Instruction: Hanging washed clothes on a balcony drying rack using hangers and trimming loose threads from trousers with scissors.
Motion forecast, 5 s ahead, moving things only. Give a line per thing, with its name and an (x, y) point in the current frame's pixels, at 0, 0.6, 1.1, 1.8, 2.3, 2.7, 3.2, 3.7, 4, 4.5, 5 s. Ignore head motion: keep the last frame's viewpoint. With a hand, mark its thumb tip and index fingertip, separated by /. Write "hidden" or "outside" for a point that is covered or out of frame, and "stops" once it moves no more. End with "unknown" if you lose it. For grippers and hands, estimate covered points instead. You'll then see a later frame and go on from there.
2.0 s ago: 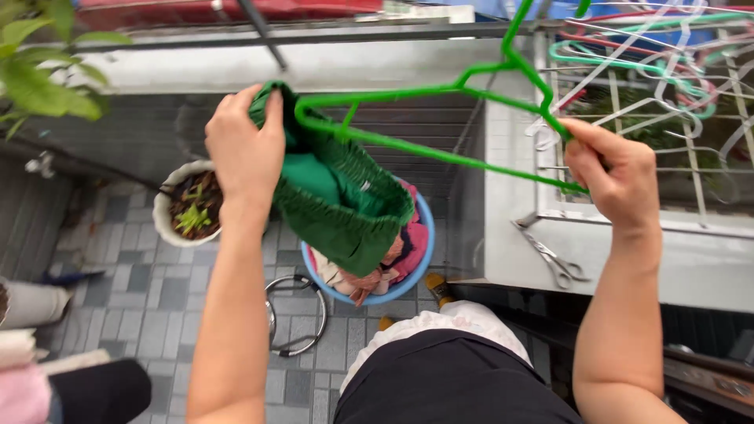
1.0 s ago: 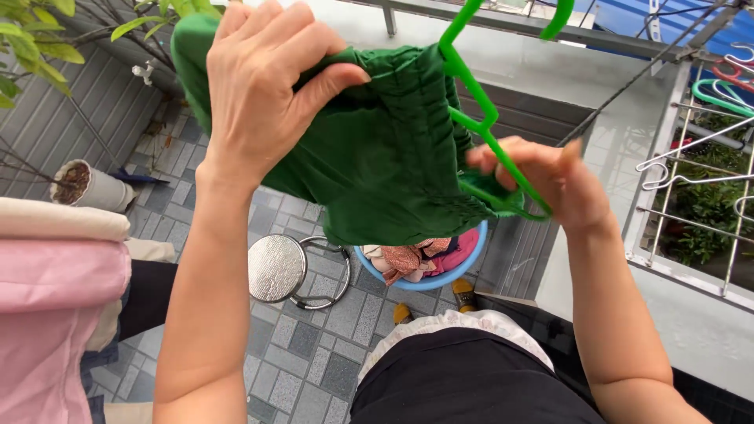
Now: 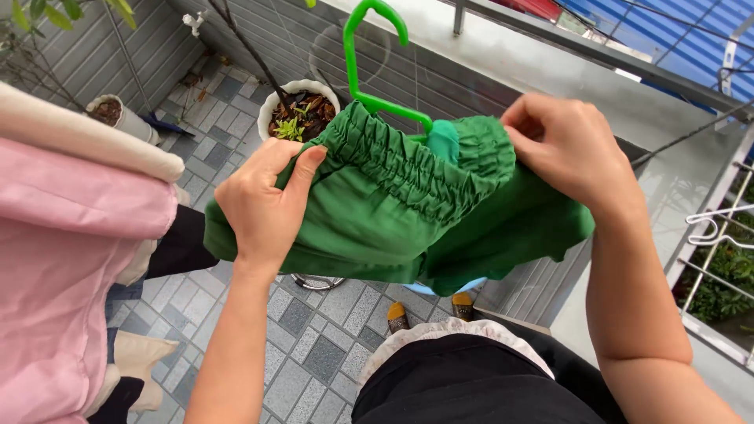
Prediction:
green shorts: (395, 212) (385, 195) (217, 228) hidden outside hidden outside hidden hidden hidden hidden
green plastic hanger: (371, 100) (324, 39) outside hidden hidden hidden hidden hidden hidden hidden hidden
beige trousers: (402, 236) (402, 236) (402, 236) (402, 236) (402, 236) (402, 236) (402, 236) (402, 236) (402, 236) (409, 161) (407, 145)
rust patterned garment: (425, 266) (425, 266) (425, 266) (425, 266) (425, 266) (425, 266) (425, 266) (425, 266) (425, 266) (469, 186) (525, 191)
left hand: (326, 150)/(310, 151) (243, 171)/(245, 167) outside unknown
right hand: (498, 131)/(506, 124) (454, 131)/(451, 108) (374, 93)/(359, 56) unknown

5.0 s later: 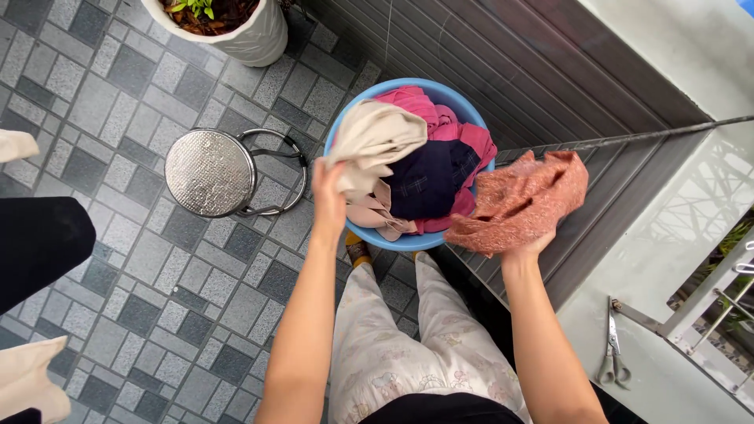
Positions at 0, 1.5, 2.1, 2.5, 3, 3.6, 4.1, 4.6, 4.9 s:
beige trousers: (371, 141) outside outside hidden hidden outside outside outside outside
rust patterned garment: (518, 203) hidden hidden (421, 216) stops
left hand: (341, 165)/(340, 156) (125, 299)/(113, 283) (325, 404)/(269, 341) (148, 345)/(198, 345) (215, 329)/(257, 316) (317, 258)/(335, 235) (364, 223)/(377, 198) (466, 157)/(544, 180) (519, 171)/(661, 222)
right hand: (550, 202)/(537, 176) (384, 297)/(355, 257) (385, 262)/(371, 238) (393, 273)/(381, 250) (373, 311)/(344, 303) (601, 224)/(570, 214) (713, 321)/(686, 282) (624, 348)/(674, 373) (583, 340)/(677, 363)

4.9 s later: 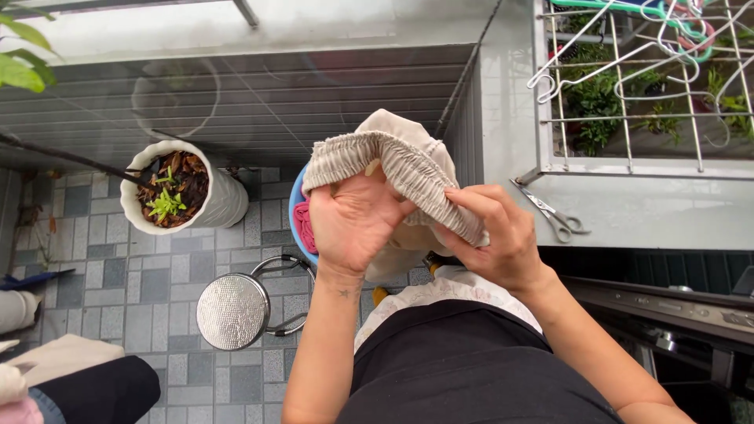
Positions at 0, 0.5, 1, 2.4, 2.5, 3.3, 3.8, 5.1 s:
beige trousers: (401, 183) (416, 168) (494, 197) (362, 169) (363, 170) (364, 172) (363, 183) (353, 198)
white wire hanger: (601, 57) (601, 57) (601, 57) (601, 57) outside (557, 8) (543, 36) (539, 37)
left hand: (323, 154)/(381, 130) (313, 117)/(344, 95) (413, 152)/(386, 102) (288, 108)/(296, 83) (291, 108)/(299, 85) (275, 98)/(280, 72) (283, 116)/(292, 95) (276, 131)/(282, 105)
right hand: (438, 224)/(454, 191) (512, 156)/(518, 135) (539, 121)/(540, 105) (575, 23)/(610, 14) (576, 37)/(612, 27) (550, 76)/(560, 56) (545, 76)/(534, 65) (531, 46)/(530, 50)

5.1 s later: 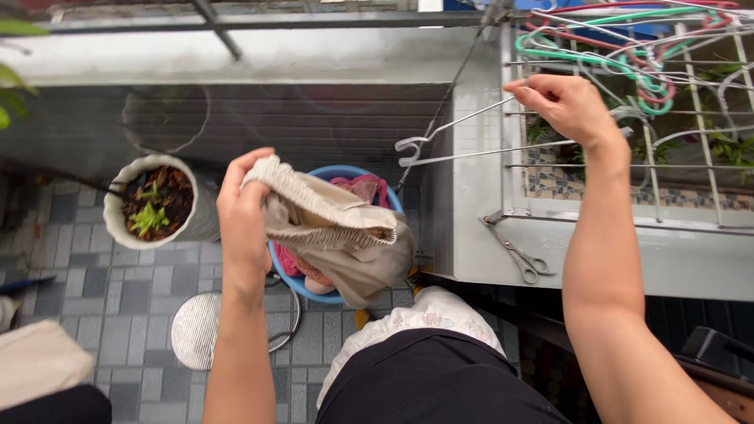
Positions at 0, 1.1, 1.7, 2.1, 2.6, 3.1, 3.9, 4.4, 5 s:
beige trousers: (342, 241) (287, 305) (127, 415) outside outside outside outside hidden hidden
white wire hanger: (512, 118) (375, 195) outside outside outside outside hidden hidden hidden
left hand: (265, 178)/(272, 152) (237, 230)/(228, 219) outside outside outside unknown
right hand: (518, 91)/(517, 93) (386, 198)/(354, 210) (272, 280)/(259, 261) (133, 291)/(136, 262) outside (32, 360)/outside outside unknown

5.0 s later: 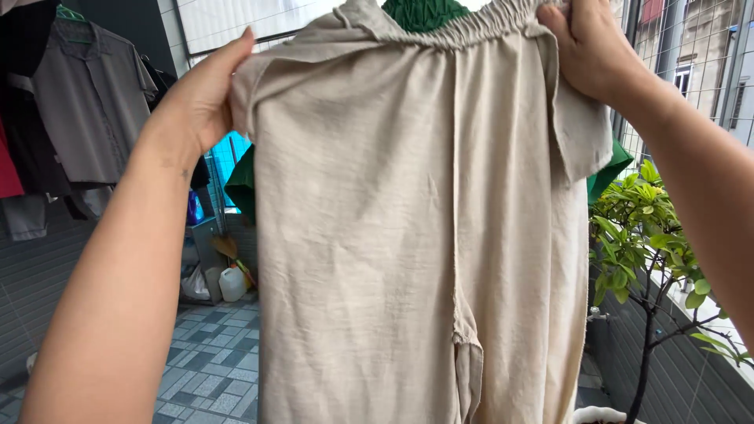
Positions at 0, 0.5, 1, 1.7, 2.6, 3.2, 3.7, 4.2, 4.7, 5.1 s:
beige trousers: (424, 224) (436, 245) (422, 266) (429, 355) (432, 391) (440, 384) (442, 390) (451, 385) (440, 387) (437, 389)
left hand: (241, 27)/(276, 51) (343, 48)/(338, 61) unknown
right hand: (544, 7)/outside (541, 45)/(543, 58) (593, 106)/(586, 112) (589, 384)/(575, 354) outside outside outside outside outside/(490, 421) outside

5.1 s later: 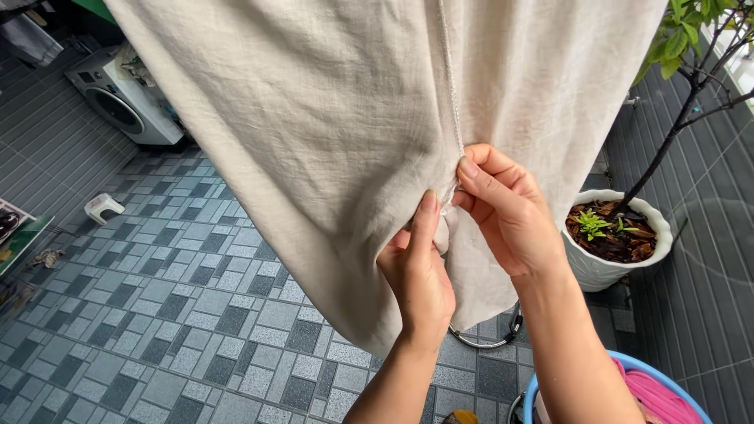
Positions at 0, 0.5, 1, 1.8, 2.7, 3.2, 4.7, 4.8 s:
left hand: (427, 206)/(430, 193) (428, 219)/(420, 198) (416, 225)/(424, 223) (416, 216)/(410, 199) (398, 205)/(405, 200) (382, 206)/(390, 203) (455, 212)/(441, 205) (450, 211)/(435, 205)
right hand: (472, 165)/(456, 166) (470, 163)/(453, 165) (456, 201)/(457, 182) (444, 232)/(450, 227) (455, 243)/(446, 237) (440, 244)/(434, 233) (515, 186)/(497, 192) (519, 175)/(500, 179)

